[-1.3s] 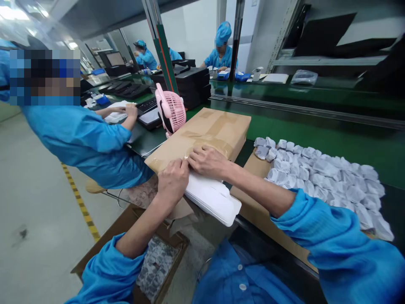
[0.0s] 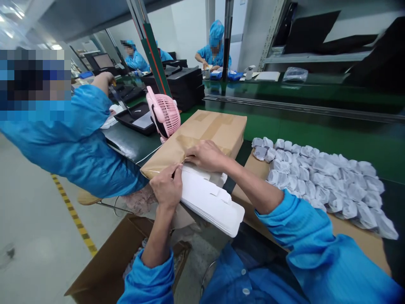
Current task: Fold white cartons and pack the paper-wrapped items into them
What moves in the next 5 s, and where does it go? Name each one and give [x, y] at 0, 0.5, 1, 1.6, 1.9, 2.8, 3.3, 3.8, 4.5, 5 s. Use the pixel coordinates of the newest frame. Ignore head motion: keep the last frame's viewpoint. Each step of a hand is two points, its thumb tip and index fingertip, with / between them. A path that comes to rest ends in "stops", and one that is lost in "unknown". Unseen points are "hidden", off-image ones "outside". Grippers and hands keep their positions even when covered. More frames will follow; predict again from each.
large stack of flat white cartons: [210, 201] [210, 201] [202, 211] [207, 207] [205, 203] [218, 204] [230, 207] [218, 208] [218, 216] [223, 205]
taped brown paper package: [199, 142] [199, 142] [195, 150] stops
left hand: [179, 165]/[181, 165] [179, 165]/[180, 164] [165, 216]/[158, 205] [197, 222]/[196, 204] [214, 229]/[196, 208] [209, 238]/[183, 218] [215, 259]/[207, 237] [239, 251]/[230, 220] [194, 232]/[174, 215] [203, 215]/[180, 195]
right hand: [187, 158]/[189, 161] [215, 166]/[217, 170] [208, 218]/[208, 199] [215, 212]/[213, 201] [213, 204]/[212, 202] [232, 209]/[225, 195] [245, 208]/[236, 194] [236, 235]/[217, 212] [221, 221]/[206, 198] [242, 222]/[226, 204]

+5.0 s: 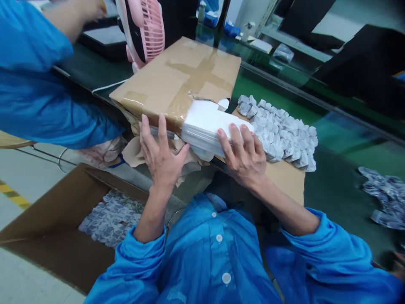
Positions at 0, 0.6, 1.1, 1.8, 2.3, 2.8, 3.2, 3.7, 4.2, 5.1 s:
large stack of flat white cartons: [215, 128] [217, 129] [219, 126] [216, 131] [222, 133] [217, 132] [216, 134] [214, 138] [215, 136] [297, 153]
taped brown paper package: [180, 84] [182, 83] [186, 79] [187, 79] [190, 79] [189, 76] [189, 79] [187, 79] [183, 81] [183, 81]
left hand: [187, 146]/[165, 114] [179, 134]/[181, 114] [165, 129]/[179, 111] [160, 121]/[166, 113] [157, 122]/[164, 104] [157, 121]/[153, 94] [157, 122]/[149, 98] [158, 125]/[153, 102] [191, 168]/[190, 150] [324, 204]/[276, 151]
right hand: [227, 151]/[216, 131] [229, 151]/[219, 132] [231, 147]/[220, 127] [227, 150]/[220, 135] [215, 151]/[207, 129] [214, 151]/[208, 134] [214, 152]/[208, 135] [215, 152]/[215, 135] [215, 153]/[223, 139] [293, 187]/[343, 181]

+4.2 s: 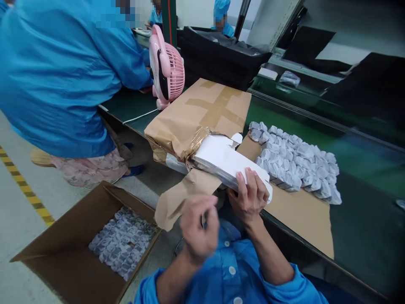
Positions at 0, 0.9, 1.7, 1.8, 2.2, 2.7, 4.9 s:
large stack of flat white cartons: [231, 167] [317, 195] [302, 282] [298, 281] [307, 256] [296, 255] [316, 238]
thin white paper band: hidden hidden [304, 257] [301, 254] [312, 264] [316, 266] [225, 166]
left hand: [210, 202]/[212, 187] [356, 262]/[295, 190] [307, 284]/[286, 247] [300, 284]/[276, 241] [320, 276]/[324, 265] [319, 268]/[308, 266] [235, 131]/[234, 133]
right hand: [231, 182]/[239, 172] [318, 230]/[373, 235] [325, 291]/[290, 246] [320, 293]/[288, 248] [312, 290]/[303, 240] [290, 264]/[291, 235] [343, 249]/[300, 228]

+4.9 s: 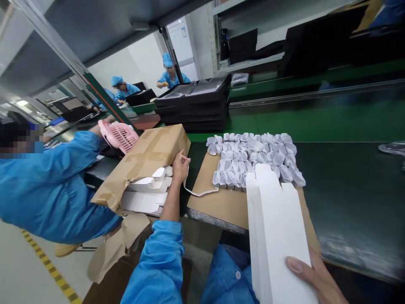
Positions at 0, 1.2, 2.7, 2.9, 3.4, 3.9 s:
large stack of flat white cartons: [278, 241] [264, 280] [291, 300] [312, 295] [365, 262] outside
small stack of flat white cartons: hidden hidden [245, 256] [237, 256] [233, 251] [236, 256]
left hand: [189, 158]/[188, 160] [228, 209]/[237, 189] [250, 278]/[250, 262] [235, 262]/[234, 249] [228, 249]/[226, 234] [232, 252]/[236, 237]
right hand: [286, 249]/[274, 231] outside/[264, 273] [302, 294]/[277, 266] [327, 291]/[293, 258] [338, 303]/[342, 262] outside

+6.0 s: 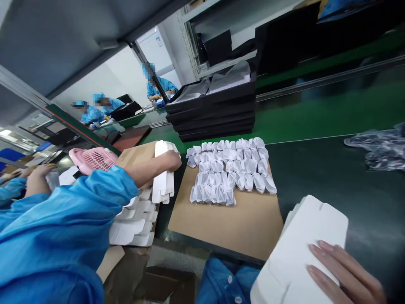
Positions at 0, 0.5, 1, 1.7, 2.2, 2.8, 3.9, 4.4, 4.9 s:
large stack of flat white cartons: [304, 258] [276, 241] [261, 279] [234, 279] [227, 303] [228, 296] outside [205, 263] [204, 228]
flat white carton blank: hidden hidden hidden hidden hidden [202, 299] [162, 275] hidden hidden
right hand: [312, 279]/[301, 272] [285, 254]/[272, 250] [270, 272]/[270, 283] [248, 282]/[234, 255] outside/[230, 285] [246, 293]/[231, 279] [235, 302]/[240, 273] [220, 278]/[210, 273] [205, 262]/[205, 233]

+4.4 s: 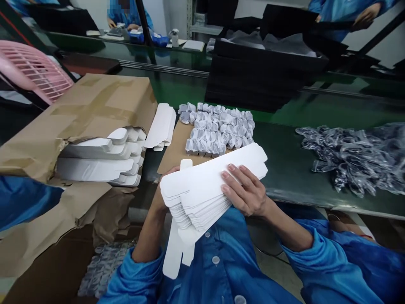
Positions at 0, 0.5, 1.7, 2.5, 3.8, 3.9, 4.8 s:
large stack of flat white cartons: [212, 187] [223, 158] [187, 173] [159, 165] [175, 155] [177, 156] [179, 153]
flat white carton blank: hidden hidden [188, 228] [192, 201] [196, 195] stops
right hand: [223, 195]/[219, 191] [223, 180]/[222, 162] [197, 176]/[191, 158] [178, 159]/[178, 157] [184, 145]/[185, 144] [184, 144]/[185, 143] [185, 139]/[187, 139]

